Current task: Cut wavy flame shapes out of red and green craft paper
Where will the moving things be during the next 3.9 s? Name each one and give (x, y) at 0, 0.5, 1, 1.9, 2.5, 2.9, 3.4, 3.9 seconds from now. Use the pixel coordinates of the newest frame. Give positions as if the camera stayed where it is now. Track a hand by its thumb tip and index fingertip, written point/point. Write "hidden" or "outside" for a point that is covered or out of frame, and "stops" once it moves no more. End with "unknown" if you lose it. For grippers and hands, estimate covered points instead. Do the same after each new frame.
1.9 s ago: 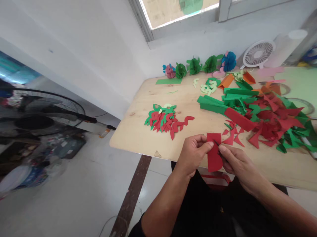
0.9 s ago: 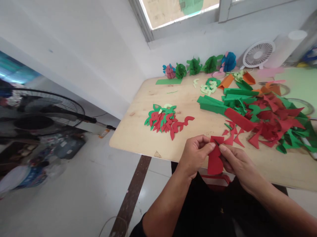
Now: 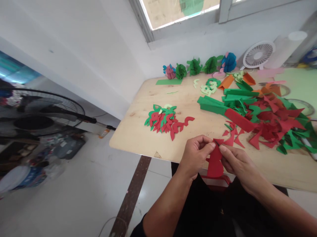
red paper flame cutout: (215, 159) (213, 159) (208, 142) (208, 141) (205, 139) (210, 142) stops
small dark scissors: (221, 151) (220, 149) (223, 147) (227, 136) (227, 149) (224, 154) stops
left hand: (219, 145)/(216, 148) (218, 144)/(214, 148) (202, 131)/(200, 134) (206, 143)/(203, 143) (203, 139)/(200, 143) (210, 142)/(204, 146) (211, 141)/(204, 144) (211, 139)/(204, 144)
right hand: (219, 145)/(227, 162) (217, 144)/(224, 159) (213, 149)/(217, 154) (215, 141)/(220, 144) (224, 143)/(221, 154) (221, 148)/(218, 162) (221, 148)/(219, 162) (220, 147)/(221, 164)

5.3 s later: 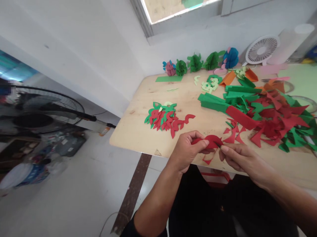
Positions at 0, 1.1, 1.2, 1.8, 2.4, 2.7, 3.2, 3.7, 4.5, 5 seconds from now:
red paper flame cutout: (211, 142) (211, 139) (212, 140) (214, 140) (214, 141) (213, 144) (214, 146) (215, 147) stops
left hand: (214, 141)/(206, 144) (213, 142)/(210, 144) (214, 143)/(211, 145) (214, 143)/(211, 145) (215, 144)/(210, 146) (212, 141)/(208, 145) (213, 143)/(209, 148) (213, 143)/(211, 150) (216, 145)/(211, 151) (213, 143)/(209, 145)
right hand: (219, 146)/(224, 163) (220, 146)/(218, 159) (219, 146)/(217, 160) (219, 146)/(219, 162) (218, 145)/(219, 162) (218, 146)/(219, 163) (219, 146)/(227, 163) (221, 148)/(229, 163) stops

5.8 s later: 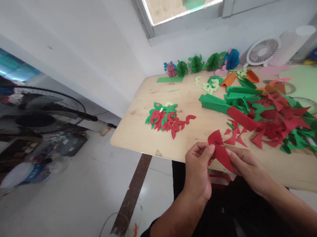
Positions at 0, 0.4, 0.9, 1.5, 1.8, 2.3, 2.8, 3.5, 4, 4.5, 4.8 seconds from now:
red paper flame cutout: (219, 149) (219, 150) (222, 149) (222, 150) (222, 150) (220, 150) (222, 149) (218, 143) (218, 148) (211, 141) (214, 137)
small dark scissors: hidden hidden hidden hidden hidden hidden hidden (234, 139) (236, 147) (233, 145) (234, 143)
left hand: (214, 144)/(212, 149) (213, 142)/(211, 146) (212, 143)/(212, 147) (212, 144)/(212, 148) (215, 144)/(212, 148) (215, 144)/(211, 148) (216, 143)/(213, 147) (211, 139)/(208, 141) (216, 137)/(213, 140) (216, 142)/(214, 144) (219, 146)/(215, 149)
right hand: (223, 150)/(215, 159) (223, 150)/(215, 162) (221, 152)/(217, 162) (222, 153)/(217, 161) (225, 149)/(221, 164) (221, 151)/(222, 166) (222, 150)/(218, 160) (233, 141)/(229, 150) (222, 151)/(223, 157) (221, 148)/(224, 153) (221, 147)/(223, 152)

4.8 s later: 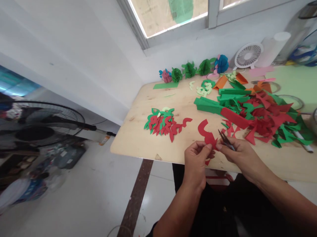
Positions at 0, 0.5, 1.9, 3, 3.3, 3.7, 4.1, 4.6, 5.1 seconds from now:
red paper flame cutout: (208, 136) (214, 141) (215, 141) (214, 143) (214, 144) (208, 137) stops
small dark scissors: (226, 140) (229, 137) (221, 152) (218, 151) (217, 151) (218, 149) (220, 150) stops
left hand: (213, 145)/(210, 148) (217, 148)/(214, 151) (213, 146)/(211, 149) (212, 148)/(209, 151) (210, 150)/(207, 152) (207, 143)/(203, 145) (212, 145)/(208, 148) stops
right hand: (215, 145)/(218, 150) (218, 141)/(219, 147) (219, 150)/(227, 166) (217, 149)/(220, 165) (216, 152)/(224, 168) (220, 150)/(220, 164) (219, 147)/(219, 163) (219, 147)/(224, 165) (219, 147)/(222, 164)

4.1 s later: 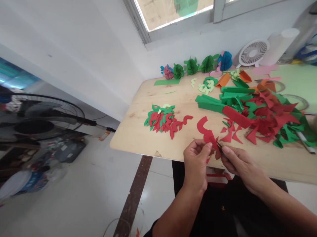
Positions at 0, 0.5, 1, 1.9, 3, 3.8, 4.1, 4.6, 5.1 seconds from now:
small dark scissors: (221, 149) (221, 150) (221, 150) (219, 149) (218, 148) (218, 147) (218, 146) (217, 144) (227, 136)
left hand: (214, 144)/(209, 147) (214, 145)/(211, 149) (213, 144)/(210, 148) (212, 143)/(209, 147) (213, 144)/(210, 147) (212, 142)/(209, 145) (212, 142)/(209, 145) (209, 139)/(206, 142) (214, 141)/(210, 144)
right hand: (221, 146)/(220, 162) (220, 146)/(224, 164) (220, 146)/(222, 163) (218, 145)/(222, 162) (216, 147)/(220, 162) (217, 146)/(220, 162) (217, 146)/(220, 160) (218, 145)/(222, 159) (214, 140)/(216, 142)

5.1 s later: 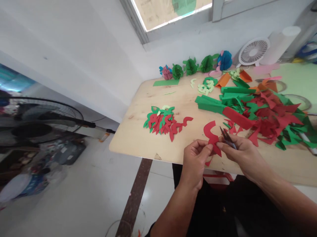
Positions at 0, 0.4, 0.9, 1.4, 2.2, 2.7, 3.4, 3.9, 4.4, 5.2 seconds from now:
red paper flame cutout: (212, 138) (182, 124) (170, 127) stops
small dark scissors: (228, 139) (241, 130) (259, 135) (274, 141) (271, 145) (245, 148) (217, 135) (216, 133) (229, 134) (230, 140)
folded red paper strip: (237, 118) (237, 118) (237, 118) (237, 118) (214, 134) (212, 136) (210, 132) (211, 132) (219, 132) (220, 142)
folded red paper strip: hidden hidden hidden hidden hidden hidden hidden (208, 134) (201, 130) (201, 131)
left hand: (215, 145)/(211, 147) (184, 130)/(183, 131) (210, 154)/(211, 154) (224, 120)/(227, 114) (206, 127)/(212, 130) (213, 149)/(209, 135) (207, 144)/(209, 144) (202, 141)/(204, 141) (195, 141)/(195, 137) (217, 151)/(215, 143)
right hand: (215, 143)/(217, 145) (229, 130)/(229, 131) (247, 136)/(243, 136) (260, 139)/(254, 140) (260, 144)/(252, 145) (234, 146)/(229, 147) (213, 136)/(211, 137) (212, 135)/(213, 140) (221, 136)/(225, 142) (218, 143)/(226, 150)

